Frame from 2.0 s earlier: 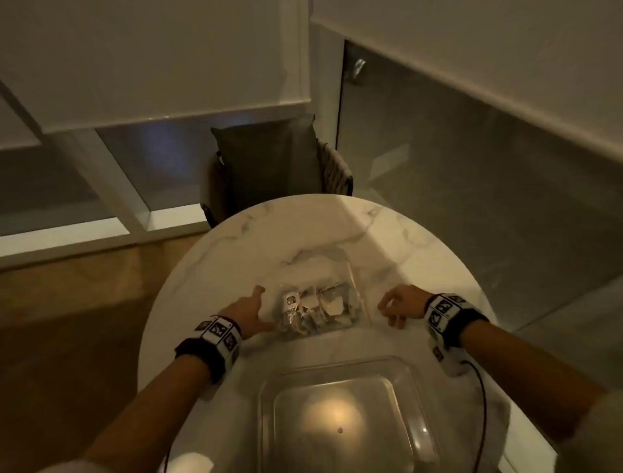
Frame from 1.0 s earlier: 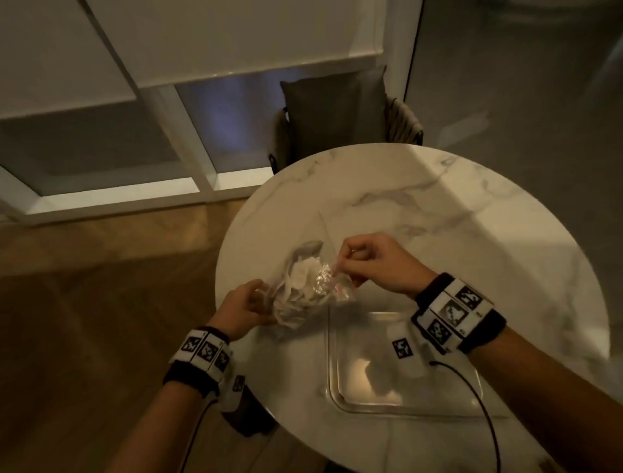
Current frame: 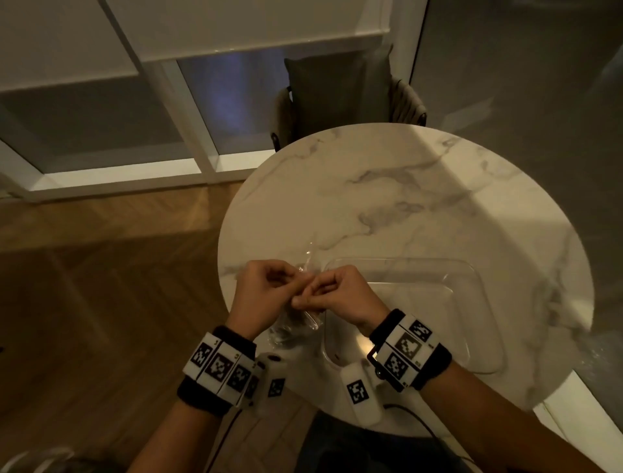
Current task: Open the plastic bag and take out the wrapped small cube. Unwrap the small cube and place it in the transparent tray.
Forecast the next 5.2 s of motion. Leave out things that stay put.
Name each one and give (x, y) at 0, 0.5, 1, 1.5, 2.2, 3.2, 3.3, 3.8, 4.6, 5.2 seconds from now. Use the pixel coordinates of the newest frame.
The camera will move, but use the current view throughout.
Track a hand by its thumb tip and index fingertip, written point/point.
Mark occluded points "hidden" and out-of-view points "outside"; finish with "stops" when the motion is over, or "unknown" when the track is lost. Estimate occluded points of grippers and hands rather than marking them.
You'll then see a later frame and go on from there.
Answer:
clear zip bag of sachets: (295, 317) (297, 331) (297, 325) (292, 328) (302, 323) (298, 320) (298, 316) (299, 310) (295, 258) (295, 258)
bunch of white sachets: hidden hidden hidden hidden hidden hidden hidden hidden (356, 206) (383, 234)
left hand: (310, 274)/(303, 282) (308, 280)/(302, 284) (305, 286)/(304, 286) (308, 295)/(304, 294) (312, 290)/(311, 294) (286, 278)/(296, 276) (282, 277)/(295, 279) (281, 273)/(289, 269) (262, 243)/(241, 225) (323, 222)/(325, 216)
right hand: (294, 305)/(302, 300) (305, 297)/(310, 300) (311, 282)/(310, 284) (313, 284)/(309, 284) (319, 282)/(318, 283) (293, 295)/(284, 275) (294, 291)/(287, 278) (296, 283)/(287, 278) (356, 207)/(359, 203) (384, 234)/(382, 230)

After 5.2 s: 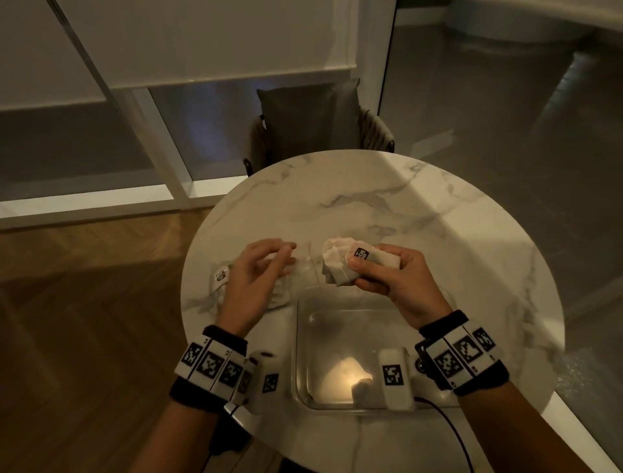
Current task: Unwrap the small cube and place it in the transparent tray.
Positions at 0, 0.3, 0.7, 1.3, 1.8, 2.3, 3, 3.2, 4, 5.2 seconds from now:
bunch of white sachets: (352, 260) (315, 298) (304, 319) (282, 326) (297, 334) (294, 336) (289, 339) (282, 341) (282, 341) (289, 323)
small white sachet: hidden hidden (332, 320) (315, 315) (326, 311) (338, 315) (340, 309) (331, 308) (329, 305) hidden
left hand: (289, 249)/(293, 243) (328, 294)/(331, 273) (306, 310)/(310, 300) (295, 300)/(306, 296) (309, 318)/(311, 306) (312, 330)/(307, 313) (303, 335)/(302, 323) (296, 337)/(295, 325) (296, 337)/(295, 329) (320, 321)/(318, 313)
right hand: (353, 261)/(352, 256) (318, 298)/(316, 294) (334, 306)/(322, 303) (330, 320)/(331, 311) (344, 313)/(343, 304) (353, 319)/(348, 302) (336, 302)/(342, 303) (327, 303)/(331, 302) (327, 297)/(327, 288) (332, 312)/(334, 303)

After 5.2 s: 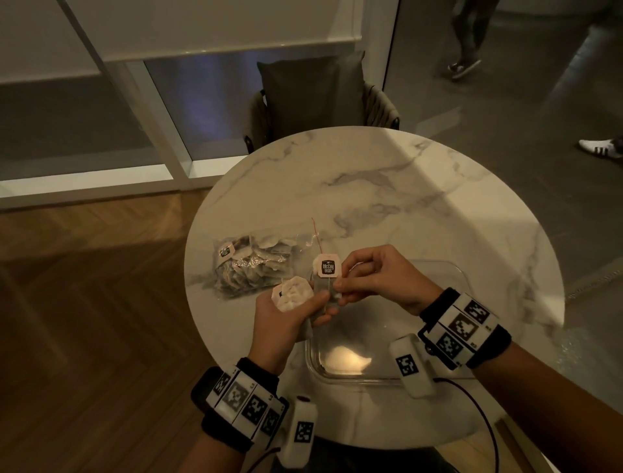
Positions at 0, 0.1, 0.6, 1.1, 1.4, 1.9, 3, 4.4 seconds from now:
bunch of white sachets: (293, 295) (293, 296) (292, 307) (283, 317) (277, 317) (280, 316) (296, 310) (289, 292)
small white sachet: (327, 272) (330, 275) (329, 282) (337, 301) (333, 296) (333, 291) hidden hidden
left hand: (325, 293)/(322, 286) (325, 296)/(322, 289) (323, 301)/(321, 299) (299, 299)/(300, 302) (293, 301)/(295, 303) (297, 302)/(298, 305) (293, 267)/(311, 283) (321, 284)/(316, 282)
right hand: (337, 285)/(338, 276) (336, 276)/(337, 267) (336, 273)/(340, 269) (336, 297)/(341, 294) (329, 284)/(332, 281) (333, 277)/(336, 276) (291, 311)/(304, 311) (333, 287)/(335, 278)

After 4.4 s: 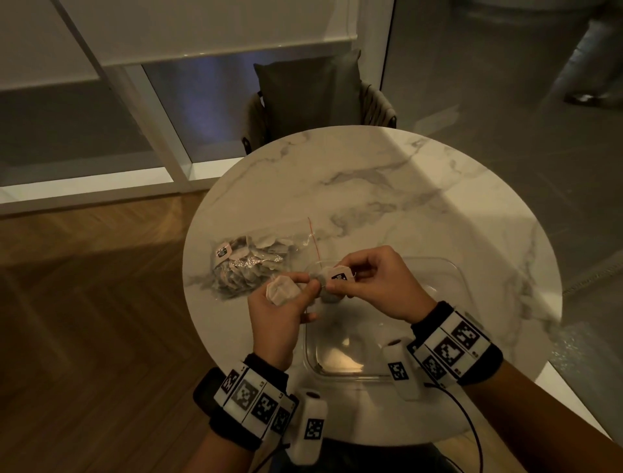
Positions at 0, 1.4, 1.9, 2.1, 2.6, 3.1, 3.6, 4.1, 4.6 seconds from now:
bunch of white sachets: (283, 291) (292, 296) (292, 301) (292, 302) (280, 306) (283, 306) (302, 298) (311, 309) (306, 303)
small white sachet: (335, 282) (336, 280) (339, 296) (341, 301) (332, 300) (331, 293) (329, 289) hidden hidden
small white sachet: hidden hidden hidden hidden hidden hidden hidden (327, 294) (336, 279)
left hand: (315, 282)/(311, 280) (317, 282)/(321, 288) (296, 280)/(303, 283) (282, 288)/(295, 284) (261, 290)/(284, 286) (268, 291)/(289, 289) (298, 288)/(314, 281) (302, 289)/(312, 285) (324, 296)/(325, 282)
right hand: (328, 285)/(329, 276) (336, 266)/(334, 258) (335, 280)/(332, 276) (337, 288)/(333, 283) (331, 288)/(328, 285) (332, 275)/(327, 273) (310, 275)/(307, 263) (329, 277)/(327, 278) (334, 284)/(326, 263)

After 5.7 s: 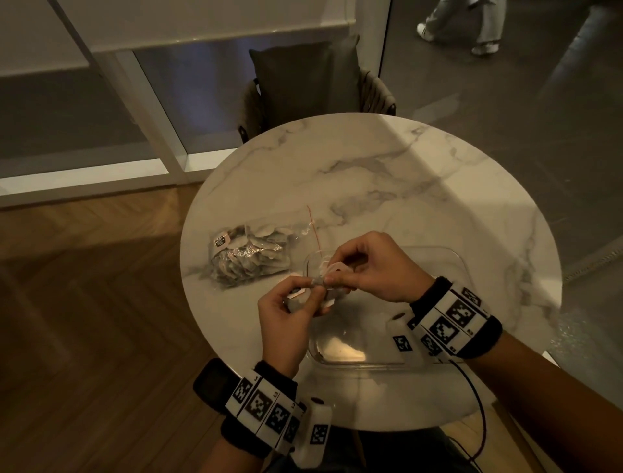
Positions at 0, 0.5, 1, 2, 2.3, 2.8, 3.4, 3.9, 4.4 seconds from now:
bunch of white sachets: (301, 297) (316, 303) (317, 306) (281, 311) (283, 309) (285, 290) hidden hidden hidden
small white sachet: (333, 276) (324, 276) (327, 271) (332, 290) stops
left hand: (321, 287)/(321, 284) (332, 286)/(328, 277) (320, 280)/(328, 282) (274, 293)/(286, 296) (276, 292)/(289, 296) (299, 287)/(283, 262) (303, 284)/(303, 267) (315, 287)/(318, 276) (307, 287)/(310, 276)
right hand: (323, 280)/(325, 273) (326, 273)/(319, 264) (332, 266)/(330, 263) (331, 283)/(333, 277) (328, 278)/(329, 271) (298, 284)/(302, 271) (318, 264)/(321, 261) (317, 277)/(319, 268) (321, 262)/(321, 253)

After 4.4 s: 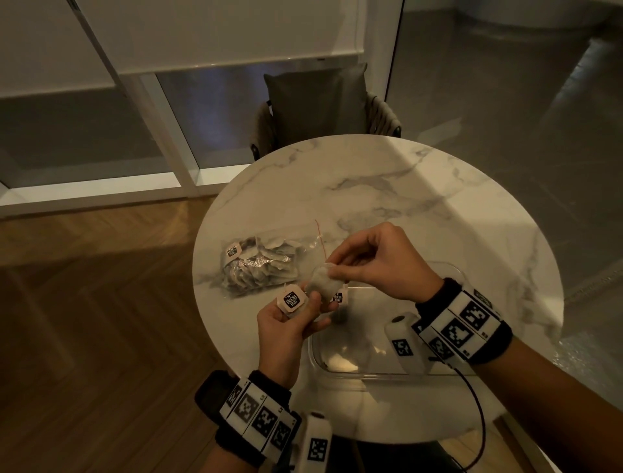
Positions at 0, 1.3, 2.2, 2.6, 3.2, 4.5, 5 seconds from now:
small white sachet: (324, 281) (326, 282) (339, 313) (335, 307) hidden hidden hidden
small white sachet: (292, 301) (293, 300) (275, 317) (275, 314) (326, 308) (335, 292) (333, 294)
left hand: (315, 295)/(318, 285) (317, 289)/(313, 291) (291, 317)/(278, 302) (291, 316)/(280, 301) (319, 309)/(333, 307) (320, 300)/(321, 296) (311, 282)/(328, 286)
right hand: (329, 271)/(329, 263) (329, 282)/(334, 277) (336, 307)/(337, 297) (335, 293)/(339, 288) (316, 280)/(317, 277) (331, 291)/(334, 286) (332, 290)/(334, 287)

